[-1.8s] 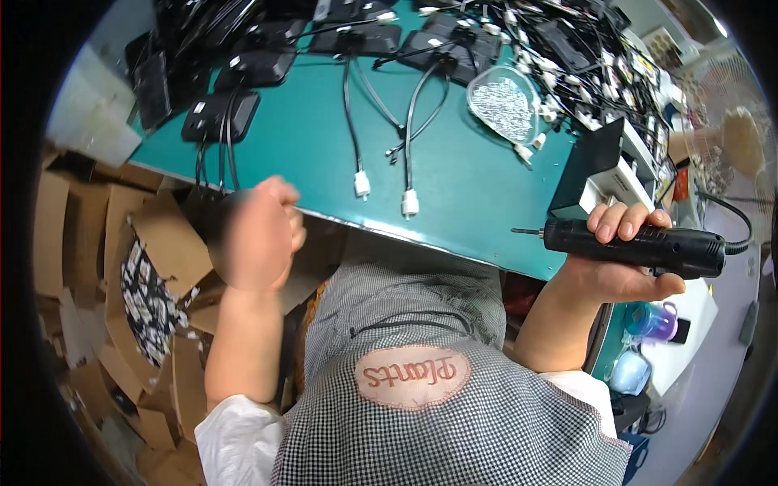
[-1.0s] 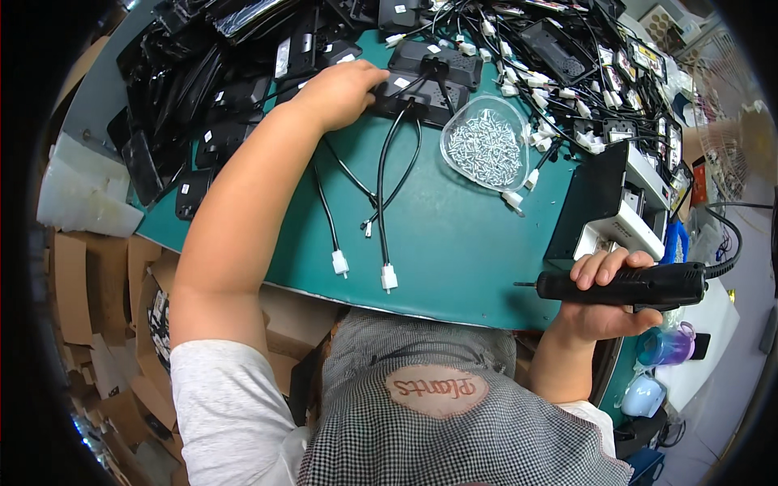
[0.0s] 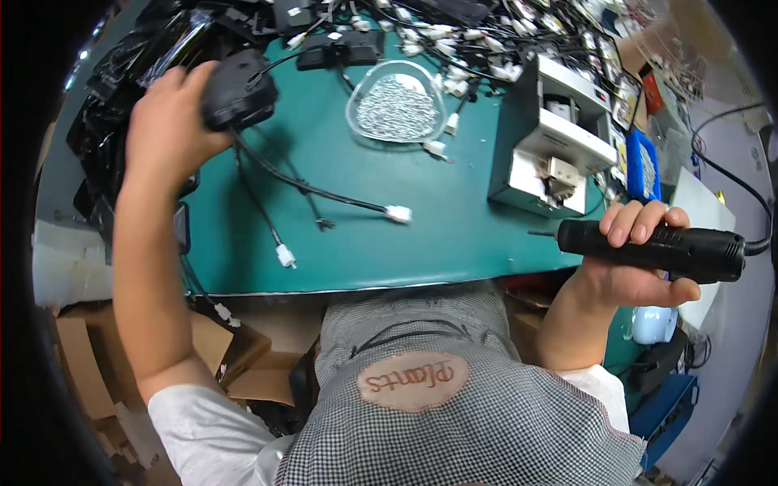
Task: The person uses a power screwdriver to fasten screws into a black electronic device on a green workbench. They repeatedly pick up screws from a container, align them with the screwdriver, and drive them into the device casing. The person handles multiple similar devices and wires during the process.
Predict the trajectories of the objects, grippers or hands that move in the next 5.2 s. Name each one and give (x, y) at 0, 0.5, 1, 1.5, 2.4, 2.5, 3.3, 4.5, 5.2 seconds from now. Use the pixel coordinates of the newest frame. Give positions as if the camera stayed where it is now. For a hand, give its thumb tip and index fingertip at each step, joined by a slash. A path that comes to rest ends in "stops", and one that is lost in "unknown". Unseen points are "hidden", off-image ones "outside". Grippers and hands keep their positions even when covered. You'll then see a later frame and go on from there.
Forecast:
black power screwdriver: (652, 248) (681, 247) (663, 241) (652, 258) (606, 217) (606, 216) (594, 209) (616, 92) (606, 270)
black electronic device with cables: (238, 91) (385, 238) (421, 232) (415, 225) (400, 225) stops
left hand: (225, 127)/(221, 68) (349, 293)/(377, 195) (400, 268)/(418, 207) (391, 264)/(410, 200) (397, 81)/(398, 82) (395, 77)/(398, 82) (357, 156)/(373, 162) (305, 198)/(328, 210) (380, 229)/(395, 228)
right hand: (695, 312)/(677, 210) (714, 322)/(715, 223) (678, 323)/(692, 211) (679, 344)/(685, 227) (673, 301)/(640, 173) (673, 297)/(639, 171) (674, 303)/(638, 174) (594, 91)/(599, 81) (668, 373)/(679, 253)

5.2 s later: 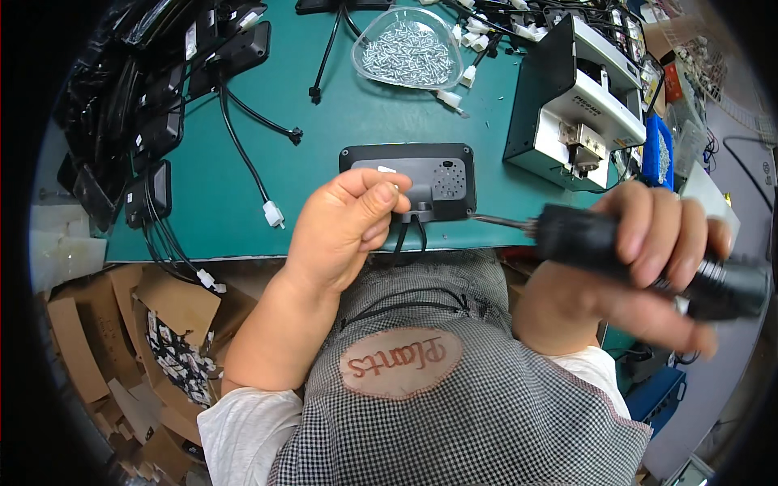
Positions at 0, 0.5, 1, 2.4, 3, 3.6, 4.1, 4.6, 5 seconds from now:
black power screwdriver: (650, 258) (583, 233) (608, 176) (571, 122) (432, 112) (449, 96) (455, 99) (412, 87) (390, 75)
black electronic device with cables: (408, 180) (408, 180) (405, 181) (400, 180) (368, 176) (368, 176) (368, 176) (384, 183) (389, 182)
left hand: (387, 185)/(403, 184) (392, 218)/(411, 225) (394, 196)/(388, 164) (394, 194)/(393, 167) (285, 158)/(356, 138) (332, 177)/(348, 180) (339, 178)/(360, 193) (362, 216)/(348, 177) (376, 228)/(360, 182)
right hand: (699, 378)/(725, 253) (669, 350)/(669, 194) (657, 291)/(633, 120) (628, 211)/(561, 81) (619, 185)/(417, 11) (633, 139)/outside (624, 129)/outside (576, 163)/(365, 18) (531, 158)/(346, 32)

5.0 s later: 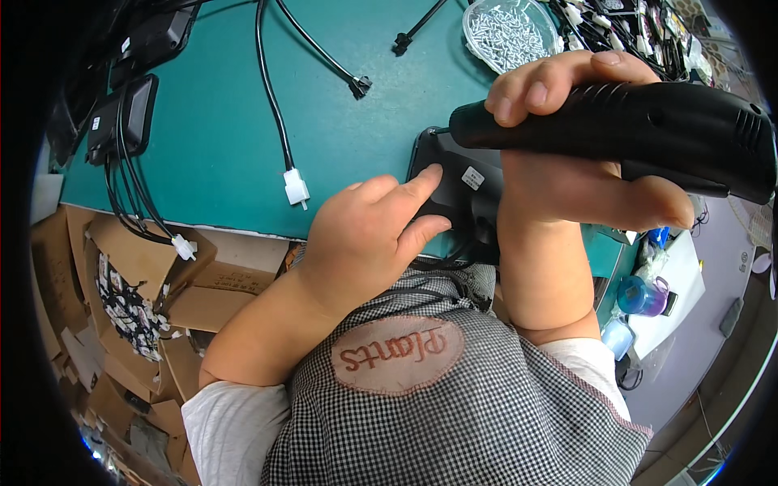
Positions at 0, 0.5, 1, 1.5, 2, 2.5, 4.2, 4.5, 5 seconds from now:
black power screwdriver: (614, 126) (618, 113) (608, 99) (587, 161) (593, 163) (600, 159) (653, 248) (662, 244) (669, 245)
left hand: (433, 228)/(432, 171) (432, 222)/(437, 171) (448, 234)/(456, 170) (460, 232)/(484, 190) (459, 241)/(489, 208) (458, 240)/(488, 208) unknown
right hand: (671, 270)/(617, 56) (649, 258)/(563, 43) (674, 193)/(586, 14) (628, 248)/(726, 114) (651, 265)/(663, 108) (656, 221)/(723, 126) (679, 293)/(712, 242) (681, 279)/(717, 226) (693, 283)/(721, 226)

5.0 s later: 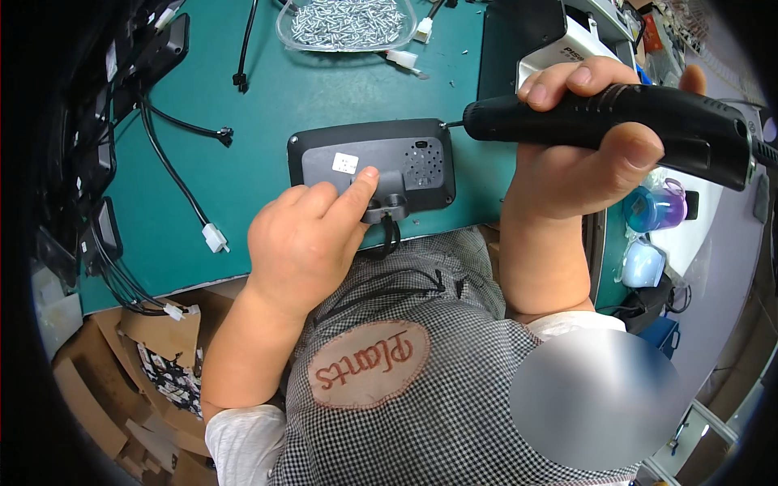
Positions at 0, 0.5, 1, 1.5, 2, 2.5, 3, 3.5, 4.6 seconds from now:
black power screwdriver: (608, 124) (631, 141) (622, 128) (617, 116) (619, 111) (589, 120) (395, 71) (325, 134) (264, 198)
left hand: (346, 219)/(371, 176) (364, 224)/(377, 189) (375, 229)/(386, 172) (373, 236)/(384, 173) (346, 237)/(308, 143) (348, 155)/(369, 187) (351, 221)/(335, 169) (358, 222)/(335, 160) (360, 218)/(341, 177)
right hand: (666, 166)/(686, 67) (713, 232)/(730, 123) (711, 236)/(736, 131) (723, 224)/(732, 111) (726, 213)/(714, 100) (755, 236)/(715, 62) unknown

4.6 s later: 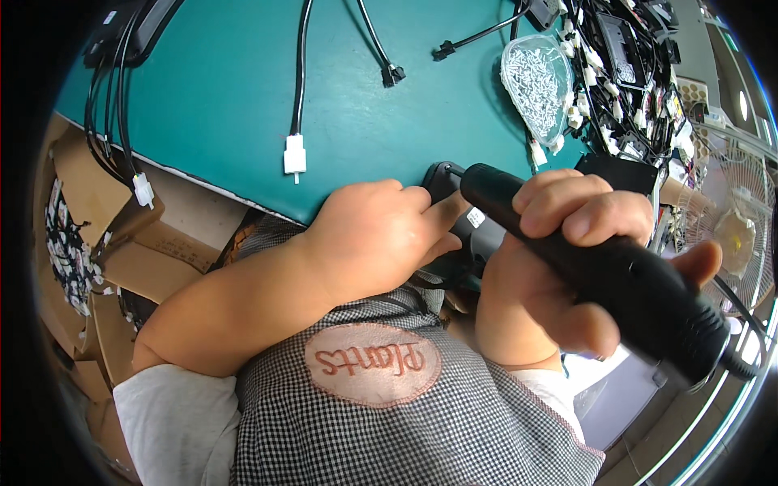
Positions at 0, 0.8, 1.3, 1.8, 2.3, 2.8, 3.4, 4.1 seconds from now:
black power screwdriver: (596, 261) (638, 240) (626, 203) (635, 225) (617, 226) (626, 245) (661, 235) (616, 258)
black electronic device with cables: (475, 221) (479, 225) (474, 225) (474, 223) (476, 230) (480, 235) (488, 199) (499, 194)
left hand: (439, 244)/(459, 205) (426, 261)/(443, 155) (415, 271)/(451, 169) (419, 274)/(463, 209) (431, 272)/(472, 214) (443, 276)/(469, 223) (458, 231)/(486, 171) (417, 128)/(497, 186)
right hand: (606, 382)/(726, 256) (683, 350)/(734, 250) (682, 278)/(705, 207) (685, 329)/(714, 236) (662, 343)/(702, 207) (646, 357)/(606, 156) (700, 345)/(716, 233) (670, 346)/(702, 241)

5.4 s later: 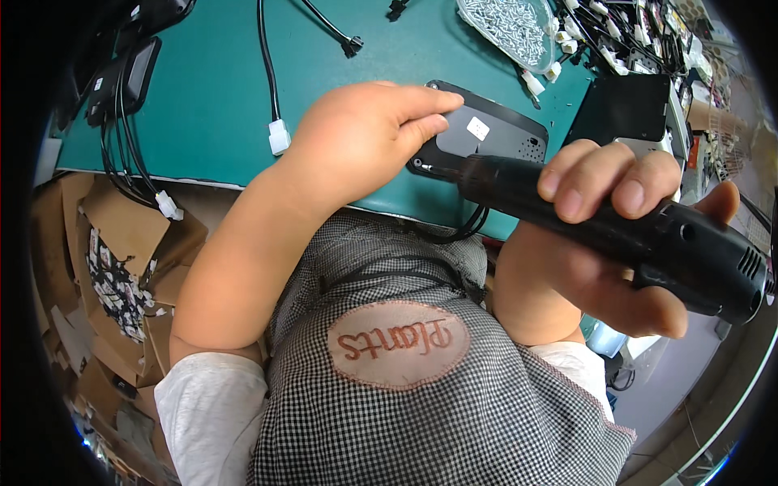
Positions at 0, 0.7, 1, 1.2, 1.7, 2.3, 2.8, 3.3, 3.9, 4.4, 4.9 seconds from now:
black power screwdriver: (611, 224) (584, 224) (661, 214) (648, 223) (639, 219) (679, 242) (677, 265) (680, 224) (668, 209) (674, 190) (689, 184)
black electronic device with cables: (481, 137) (482, 140) (492, 146) (492, 146) (492, 146) (492, 146) (492, 146) (487, 149) (447, 148) stops
handful of small silver screws: hidden hidden hidden (416, 137) (445, 161) hidden hidden hidden hidden hidden hidden
left hand: (435, 122)/(448, 100) (442, 128)/(453, 109) (375, 51)/(447, 78) (366, 47)/(454, 64) (414, 76)/(487, 106) (484, 159)/(495, 162) (538, 189)/(536, 207) (483, 221)/(501, 151) (416, 196)/(464, 155) stops
right hand: (664, 360)/(745, 196) (568, 347)/(689, 131) (729, 340)/(765, 200) (715, 356)/(760, 215) (700, 344)/(749, 193) (720, 337)/(752, 239) (711, 349)/(745, 265) (704, 288)/(728, 215) (698, 274)/(723, 195) (704, 237)/(713, 150) (690, 247)/(718, 132)

